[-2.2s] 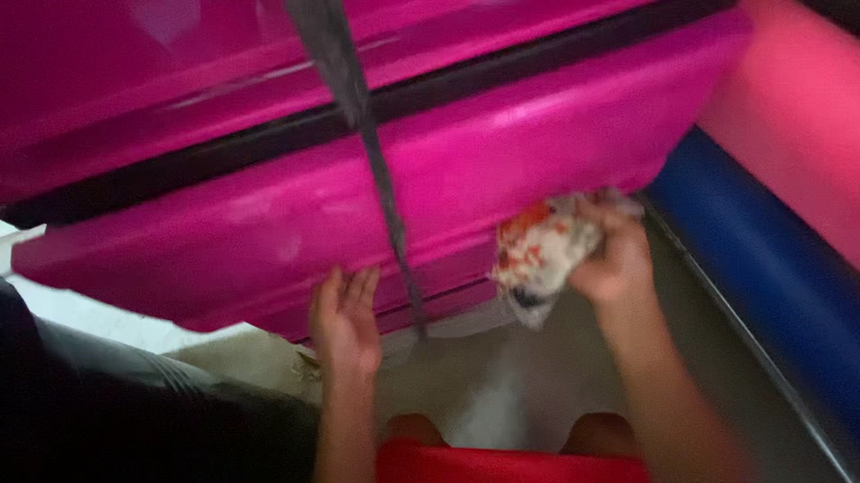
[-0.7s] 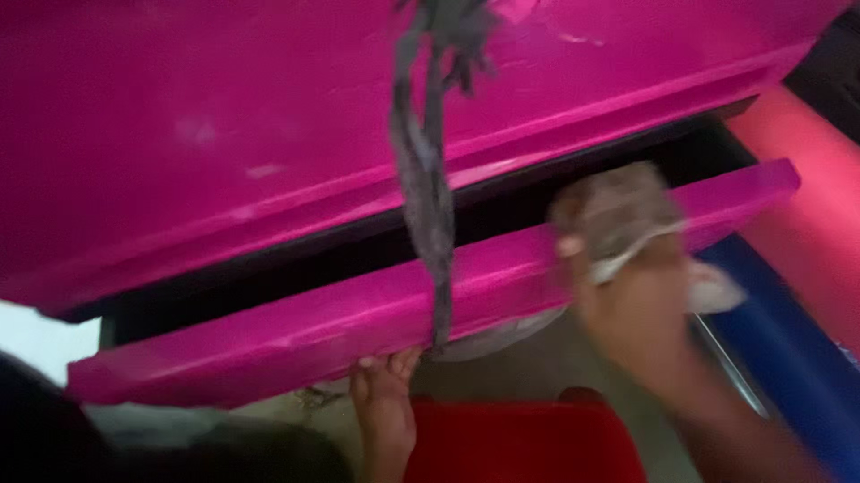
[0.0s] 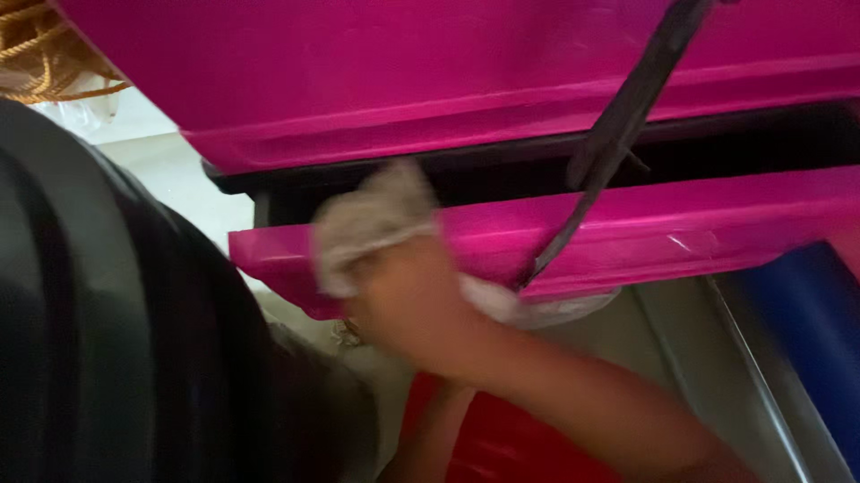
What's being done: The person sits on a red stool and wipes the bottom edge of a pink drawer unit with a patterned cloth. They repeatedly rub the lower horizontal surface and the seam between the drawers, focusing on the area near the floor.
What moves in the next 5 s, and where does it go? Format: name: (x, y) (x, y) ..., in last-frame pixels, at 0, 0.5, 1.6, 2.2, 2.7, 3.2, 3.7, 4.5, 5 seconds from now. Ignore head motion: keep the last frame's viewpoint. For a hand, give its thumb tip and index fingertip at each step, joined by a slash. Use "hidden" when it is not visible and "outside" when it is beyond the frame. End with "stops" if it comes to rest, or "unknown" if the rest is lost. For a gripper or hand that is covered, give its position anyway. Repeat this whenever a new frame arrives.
white and orange patterned cloth: (376, 225) (338, 261) (841, 209) (771, 255) (652, 318) (637, 298) (545, 322) (357, 329) (331, 328)
pink plastic drawer: (564, 241) (572, 247) (505, 258) (517, 249) (522, 253) (555, 233) (573, 231) (523, 218) (523, 212)
left hand: (482, 311)/(478, 283) (463, 305)/(479, 289) (428, 295)/(443, 297) (431, 296)/(439, 286) (420, 296)/(434, 287) (445, 278)/(461, 281) (399, 305)/(407, 298) (306, 328)/(286, 306) (278, 315)/(274, 290)
right hand: (357, 291)/(351, 261) (319, 329)/(303, 318) outside (693, 267)/(690, 265) (697, 308)/(694, 297) (665, 277)/(656, 262) (567, 302)/(550, 287) (357, 313)/(348, 320) (318, 308)/(312, 304)

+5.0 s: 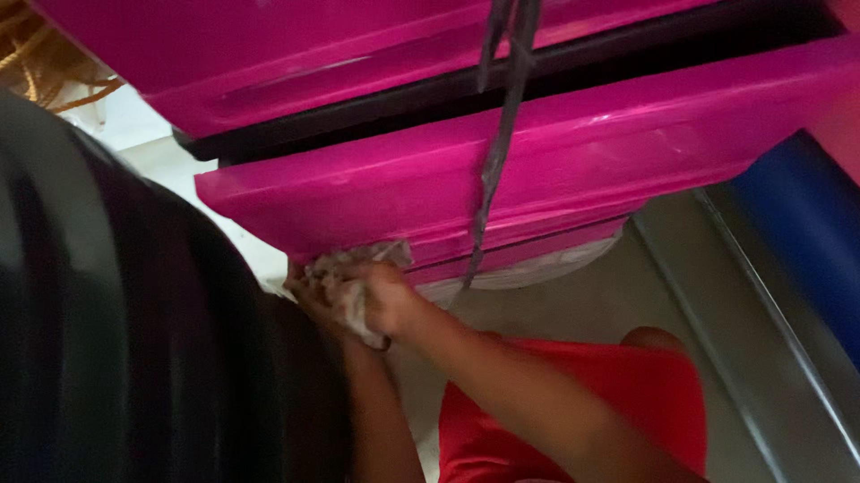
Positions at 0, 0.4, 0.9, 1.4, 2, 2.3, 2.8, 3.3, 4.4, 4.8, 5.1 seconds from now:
white and orange patterned cloth: (352, 282) (448, 309) (666, 233) (646, 236) (637, 205) (655, 199) (558, 267) (712, 161) (425, 230) (317, 244) (407, 257)
pink plastic drawer: (517, 161) (514, 184) (508, 179) (512, 169) (507, 137) (492, 122) stops
left hand: (305, 273)/(297, 255) (293, 287)/(283, 268) (326, 270)/(273, 257) (327, 262)/(284, 253) (313, 232)/(280, 227) (318, 217)/(283, 232) (392, 224)/(385, 218) (393, 226)/(383, 215) (316, 259)/(312, 244) (290, 270)/(292, 254) (363, 286)/(377, 272)
right hand: (340, 264)/(333, 263) (473, 272)/(454, 267) (720, 188)/(708, 166) (683, 195)/(674, 182) (677, 163)/(670, 148) (693, 164)/(683, 152) (591, 226)/(584, 217) (671, 172)/(679, 155) (428, 264)/(418, 240) (330, 277)/(323, 251) (403, 273)/(394, 264)

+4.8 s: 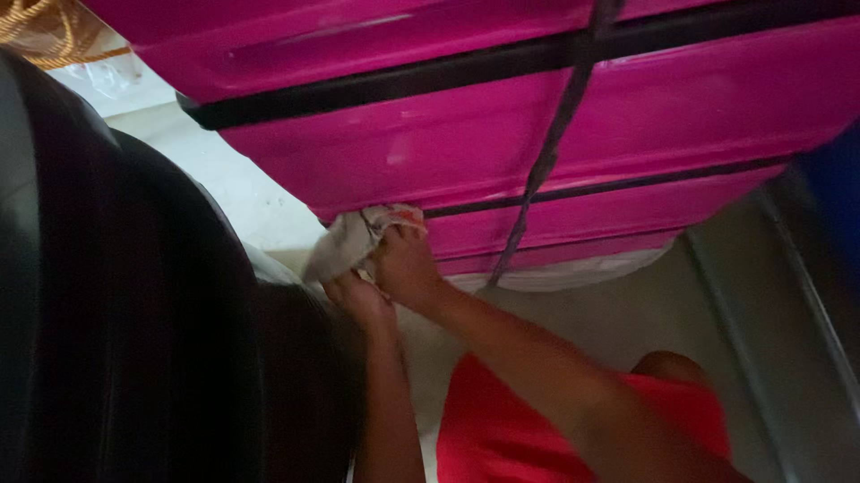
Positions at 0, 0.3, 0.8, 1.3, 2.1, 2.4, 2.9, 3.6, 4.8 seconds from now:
white and orange patterned cloth: (356, 239) (442, 256) (495, 293) (561, 300) (620, 312) (671, 319) (586, 323) (543, 270) (771, 240)
pink plastic drawer: (537, 223) (537, 223) (537, 223) (537, 223) (537, 223) (537, 223) (537, 223) (524, 238) (518, 265)
left hand: (328, 261)/(329, 243) (398, 282)/(411, 267) (470, 296)/(483, 272) (548, 314)/(564, 319) (571, 321)/(559, 308) (604, 333)/(614, 319) (482, 281)/(489, 281) (405, 266)/(433, 255) (423, 307)/(454, 283)
right hand: (366, 271)/(361, 246) (438, 273)/(429, 263) (490, 302)/(478, 308) (557, 314)/(553, 322) (677, 315)/(705, 305) (742, 287)/(832, 278) (630, 298)/(620, 298) (583, 242)/(569, 234) (846, 193)/(847, 171)

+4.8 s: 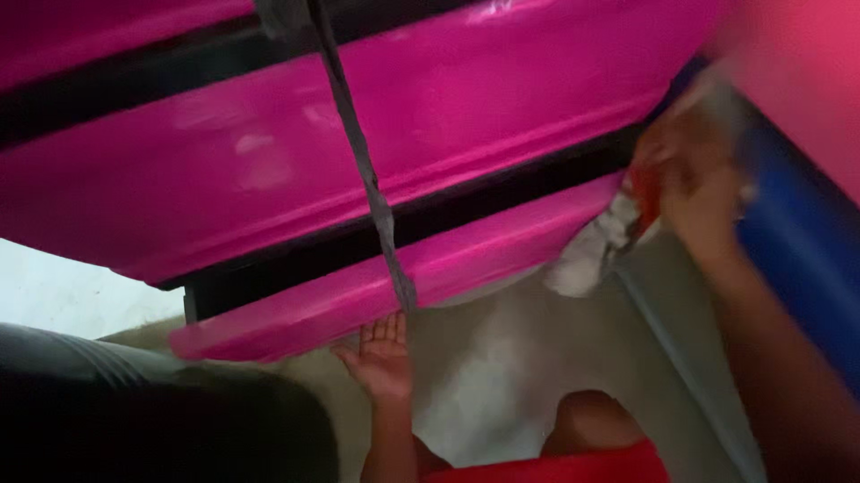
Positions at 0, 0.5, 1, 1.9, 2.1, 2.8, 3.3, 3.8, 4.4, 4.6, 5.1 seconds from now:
white and orange patterned cloth: (632, 208) (600, 205) (636, 207) (497, 295) (469, 295) (311, 320) (295, 390) (372, 380) (382, 371) (353, 361) (220, 316)
pink plastic drawer: (410, 278) (412, 274) (413, 272) (423, 277) (417, 281) (454, 258) (443, 264) stops
left hand: (329, 339)/(367, 304) (332, 338)/(370, 304) (332, 340)/(370, 305) (413, 328)/(403, 305) (448, 318)/(432, 293) (440, 317)/(436, 299) (402, 323)/(419, 315) (375, 325)/(394, 313) (364, 383)/(373, 359) (319, 375)/(310, 342) (215, 315)/(179, 317)
right hand: (683, 151)/(679, 130) (555, 208)/(546, 205) (709, 180)/(678, 184) (540, 297)/(518, 287) (484, 344)/(465, 317) (243, 350)/(231, 329) (292, 385)/(283, 388) (419, 354)/(413, 330) (388, 388)/(393, 355) (374, 370)/(371, 362) (228, 321)/(209, 295)

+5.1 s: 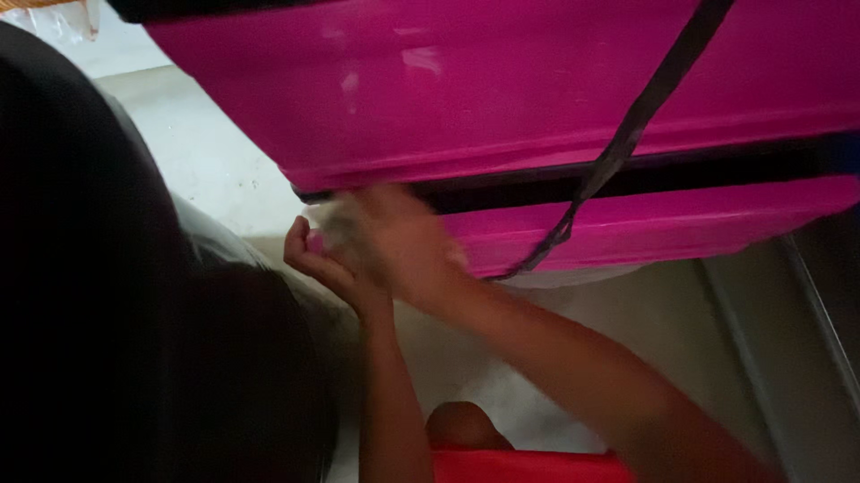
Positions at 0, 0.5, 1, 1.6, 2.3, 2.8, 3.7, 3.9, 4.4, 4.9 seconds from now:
white and orange patterned cloth: (352, 228) (456, 208) (754, 224) (756, 201) (592, 213) (769, 211) (514, 279) (446, 203) (350, 240) (416, 254)
pink plastic drawer: (571, 232) (580, 226) (543, 244) (548, 233) (541, 225) (551, 224) (588, 211) (588, 211) (554, 215) (560, 218)
left hand: (342, 227)/(301, 221) (333, 219)/(329, 203) (410, 181)/(408, 181) (447, 183)/(439, 191) (412, 183)/(403, 185) (428, 190)/(423, 197) (493, 265)/(479, 266) (462, 204)/(431, 186) (342, 217)/(332, 212) (405, 254)/(390, 228)
right hand: (356, 235)/(348, 204) (470, 239)/(457, 210) (746, 201)/(759, 190) (782, 176)/(806, 166) (595, 219)/(595, 198) (826, 181)/(828, 171) (550, 273)/(545, 244) (549, 244)/(550, 221) (580, 188)/(576, 184) (579, 198)/(579, 193)

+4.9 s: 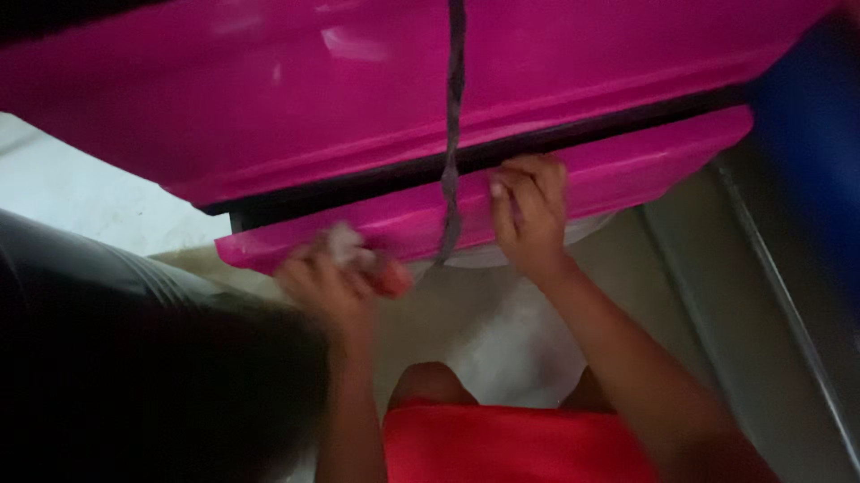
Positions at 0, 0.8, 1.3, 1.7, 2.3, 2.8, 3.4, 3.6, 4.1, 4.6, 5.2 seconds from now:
white and orange patterned cloth: (356, 259) (501, 345) (503, 323) (502, 311) (511, 310) (510, 315) (505, 305) (507, 307) (541, 280) (699, 130) (584, 171)
left hand: (345, 261)/(326, 238) (498, 284)/(505, 279) (485, 297)/(502, 291) (471, 280)/(487, 279) (469, 278)/(476, 274) (461, 286)/(453, 286) (472, 297)/(467, 285) (483, 295)/(473, 295) (516, 290)/(512, 296) (325, 194)/(328, 201) (357, 215)/(349, 216)
right hand: (495, 184)/(494, 179) (520, 305)/(515, 295) (531, 285)/(527, 284) (543, 272)/(534, 273) (552, 273)/(534, 273) (545, 286)/(546, 273) (544, 292)/(545, 276) (535, 300)/(538, 280) (557, 286)/(563, 267) (690, 159)/(730, 116) (539, 212)/(554, 185)

